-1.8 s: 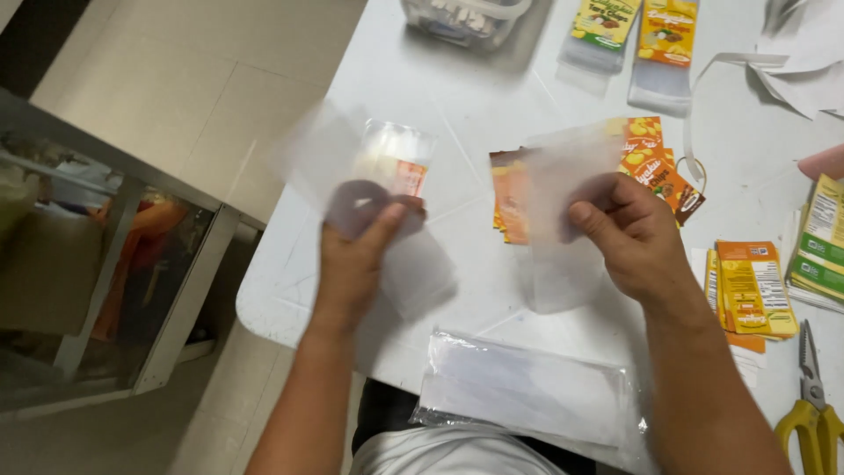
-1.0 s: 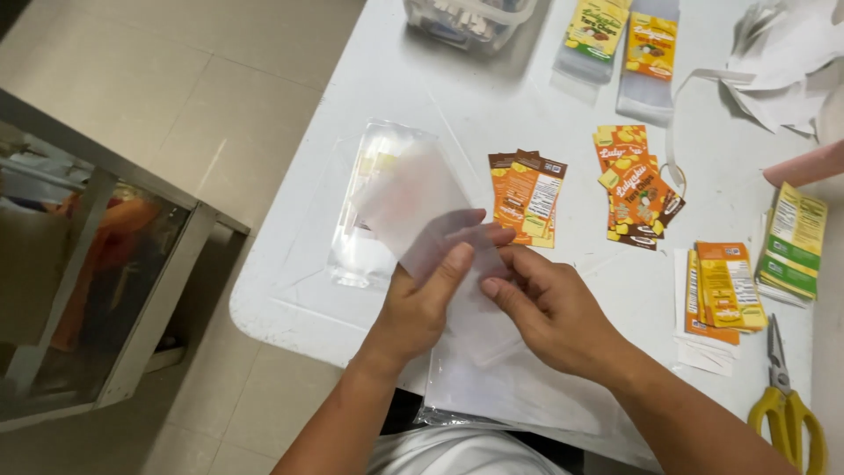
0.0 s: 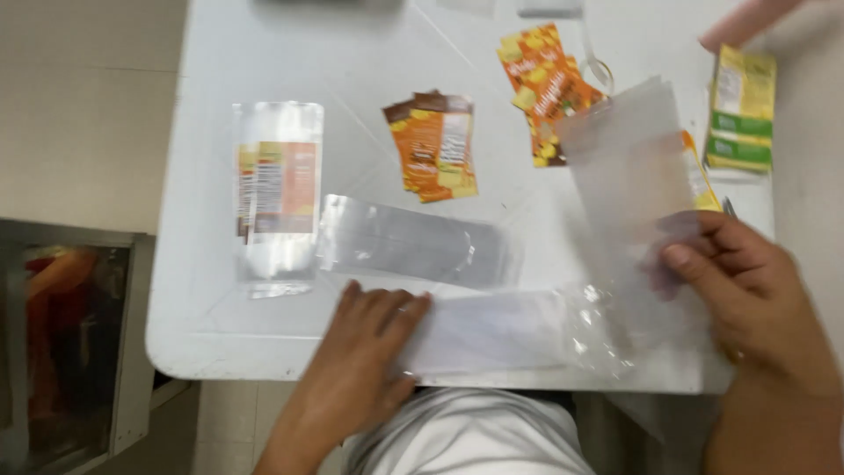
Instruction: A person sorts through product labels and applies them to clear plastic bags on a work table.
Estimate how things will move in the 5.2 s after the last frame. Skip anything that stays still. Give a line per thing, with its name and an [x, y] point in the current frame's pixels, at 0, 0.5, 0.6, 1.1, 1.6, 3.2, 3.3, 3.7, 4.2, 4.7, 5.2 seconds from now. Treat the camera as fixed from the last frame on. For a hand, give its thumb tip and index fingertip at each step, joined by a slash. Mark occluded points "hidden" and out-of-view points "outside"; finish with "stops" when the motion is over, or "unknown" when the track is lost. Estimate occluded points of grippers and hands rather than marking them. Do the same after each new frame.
bunch of clear plastic bags: [636, 211] [662, 380] [663, 390] [666, 393] [654, 383] hidden hidden hidden hidden hidden hidden
wrapped pack of clear bags: [481, 332] [441, 320] [441, 321] [433, 325] [436, 326] [444, 327] [455, 327] [520, 185] outside outside outside
left hand: [411, 385]/[426, 301] [429, 380]/[425, 294] [454, 389]/[459, 299] [492, 387]/[520, 302] [535, 395]/[576, 293] [561, 370]/[589, 356] [616, 391]/[614, 390] [345, 294]/[347, 286] [335, 293]/[338, 284] [337, 294]/[336, 283] [346, 294]/[345, 285]
right hand: [675, 257]/[670, 230] [704, 400]/[684, 380] [695, 404]/[674, 384] [664, 381]/[646, 369] [662, 355]/[633, 328] [584, 357]/[575, 307] [571, 337]/[568, 325] [620, 191]/[610, 130] outside [543, 62]/[554, 35] [544, 132]/[581, 77]

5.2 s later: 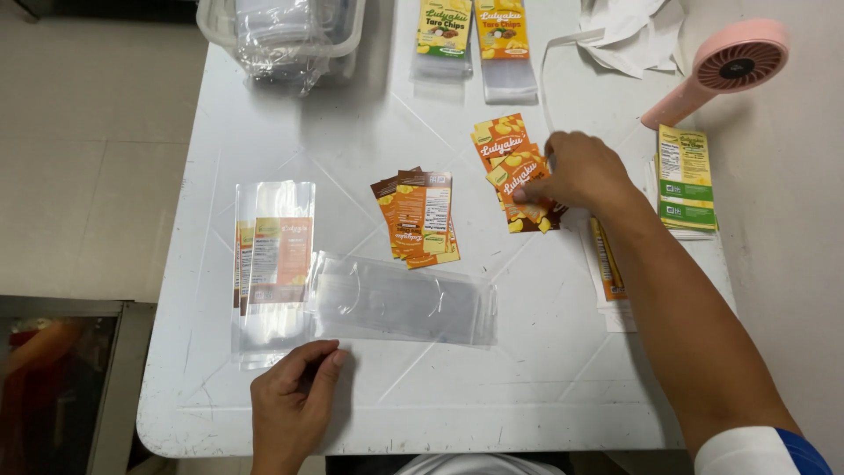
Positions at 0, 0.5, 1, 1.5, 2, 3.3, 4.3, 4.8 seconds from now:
clear plastic bag: [402, 301] [402, 301] [402, 301] [402, 301] [403, 303] [408, 309] [410, 316] [405, 323]
clear plastic bag: [406, 303] [406, 303] [406, 303] [406, 303] [407, 305] [412, 309] [414, 316] [409, 323]
stack of orange Taro Chips front labels: [521, 175] [526, 197] [532, 213] [537, 219] [536, 222] [537, 239] [522, 263] [516, 260]
left hand: [337, 358]/[337, 348] [338, 358]/[336, 347] [341, 359]/[338, 348] [347, 361]/[343, 350] [403, 341]/[395, 265] [408, 360]/[395, 291] [413, 362]/[405, 287] [405, 370]/[403, 296]
right hand: [515, 201]/[544, 152] [519, 222]/[511, 154] [526, 232]/[533, 176] [537, 235]/[549, 187] [538, 239]/[535, 178] [543, 249]/[542, 183] [542, 263]/[544, 214] [571, 239]/[566, 207]

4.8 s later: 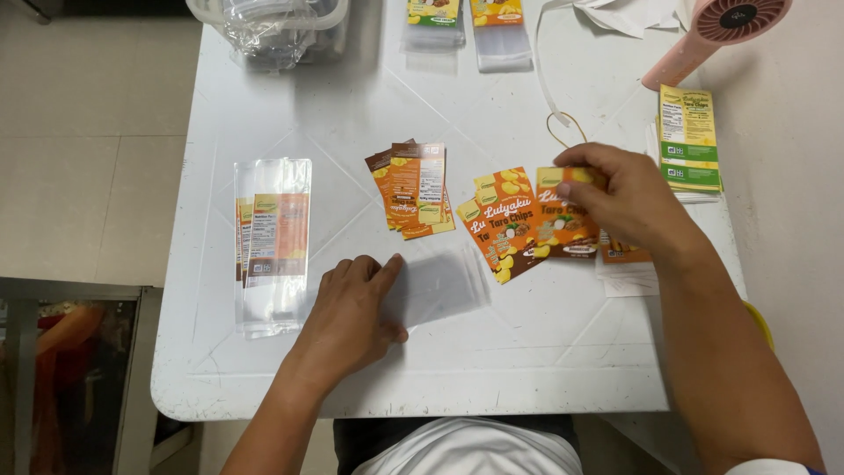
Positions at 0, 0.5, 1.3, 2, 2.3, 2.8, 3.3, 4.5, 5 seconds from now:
clear plastic bag: [402, 293] [401, 292] [402, 292] [407, 281] [421, 310] [473, 317] [468, 305] [385, 292] [385, 292]
clear plastic bag: [406, 293] [404, 292] [405, 292] [411, 281] [423, 313] [472, 320] [466, 313] [483, 296] [497, 299]
stack of orange Taro Chips front labels: [508, 224] [509, 225] [509, 165] [506, 146] stops
single orange Taro Chips label: hidden hidden [505, 230] [547, 283] [531, 319] [539, 409] [516, 413] [585, 344] [580, 344]
stack of orange-brown nutrition labels: [413, 189] [413, 189] [413, 189] [413, 189] [413, 189] [413, 189] [378, 169] [359, 172] [359, 172]
left hand: [399, 334]/[396, 263] [398, 335]/[398, 263] [397, 334]/[407, 258] [396, 317]/[416, 243] [397, 311]/[427, 282] [507, 313]/[507, 310] [424, 244]/[424, 215] [469, 319]/[453, 283] [482, 325]/[460, 295]
right hand: [561, 200]/[556, 169] [531, 214]/[537, 181] [522, 198]/[527, 192] [521, 242]/[505, 221] [489, 280]/[474, 263] [504, 355]/[523, 377] [486, 346]/[501, 371] [609, 315]/[608, 304] [604, 316]/[599, 302]

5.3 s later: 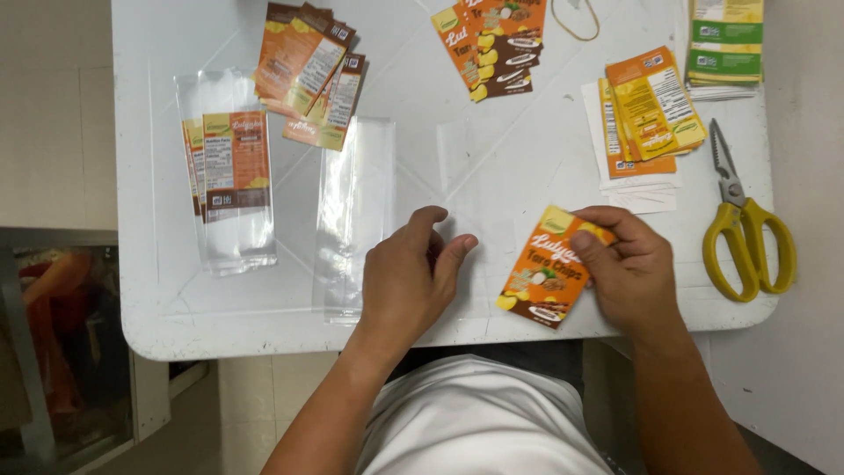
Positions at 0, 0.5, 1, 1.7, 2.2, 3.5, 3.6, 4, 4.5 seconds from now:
single orange Taro Chips label: [554, 267] [471, 256] [460, 264] [459, 264] [459, 263] [461, 253] [462, 253] [488, 246] [500, 302]
left hand: [473, 241]/[444, 219] [489, 246]/[478, 242] [497, 252]/[473, 263] [499, 253]/[474, 260] [500, 247]/[474, 253] [501, 235]/[478, 245] [503, 235]/[479, 245] [505, 231]/[499, 223] [495, 299]/[490, 231]
right hand: [578, 235]/[574, 218] [516, 244]/[513, 226] [517, 253]/[530, 235] [517, 251]/[538, 245] [519, 246]/[543, 246] [518, 237]/[538, 239] [519, 238]/[540, 238] [547, 230]/[593, 217] [518, 273]/[516, 229]

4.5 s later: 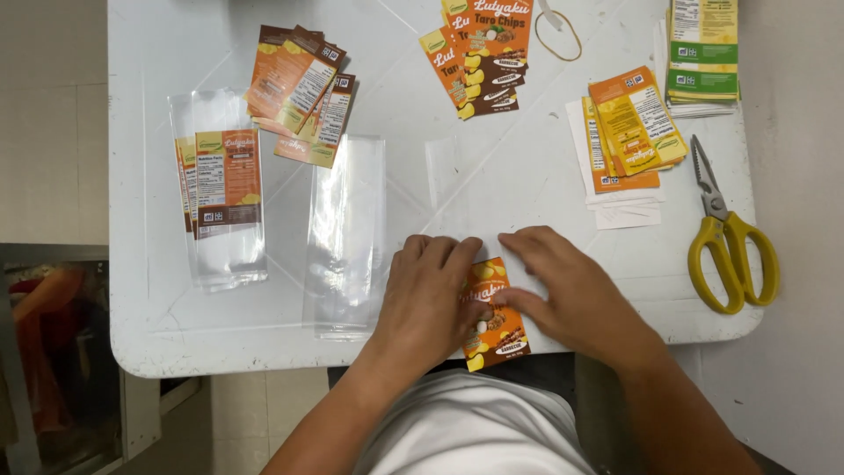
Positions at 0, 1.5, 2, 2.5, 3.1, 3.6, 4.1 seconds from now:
single orange Taro Chips label: [488, 314] [452, 255] [452, 258] [452, 257] [452, 254] [470, 214] [461, 213]
left hand: [482, 311]/[476, 244] [495, 260]/[470, 262] [495, 265]/[469, 266] [491, 258]/[469, 263] [492, 256]/[472, 260] [498, 253]/[508, 248] [495, 245]/[501, 248]
right hand: [503, 286]/[501, 243] [516, 264]/[526, 248] [515, 268]/[533, 254] [515, 262]/[530, 261] [516, 259]/[530, 253] [530, 244]/[557, 233] [519, 244]/[543, 242]

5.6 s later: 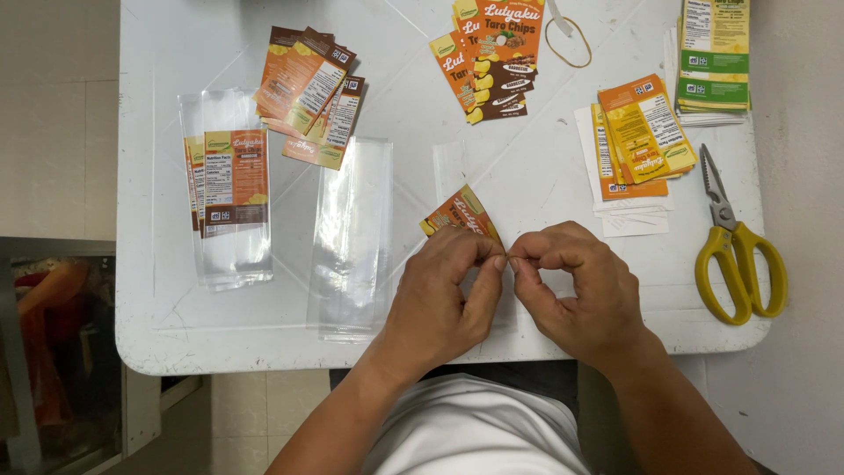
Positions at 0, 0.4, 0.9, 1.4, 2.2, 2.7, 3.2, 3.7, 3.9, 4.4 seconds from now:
single orange Taro Chips label: [459, 231] [464, 228] [473, 232] [474, 222] [473, 226] [471, 227] [477, 228] [479, 222] [479, 223] [500, 261]
left hand: [495, 258]/[500, 268] [495, 261]/[497, 270] [503, 263]/[502, 272] [506, 263]/[506, 267] [504, 266]/[503, 268] [506, 268]/[506, 270] [504, 266]/[509, 271] [501, 262]/[505, 267] [509, 265]/[511, 269] [480, 268]/[489, 272]
right hand: [524, 259]/[542, 263] [518, 264]/[542, 262] [523, 265]/[549, 253] [525, 265]/[550, 254] [528, 266]/[555, 249] [525, 266]/[550, 253] [524, 264]/[558, 256] [531, 268]/[563, 254] [530, 265]/[562, 253] [541, 244]/[557, 231]

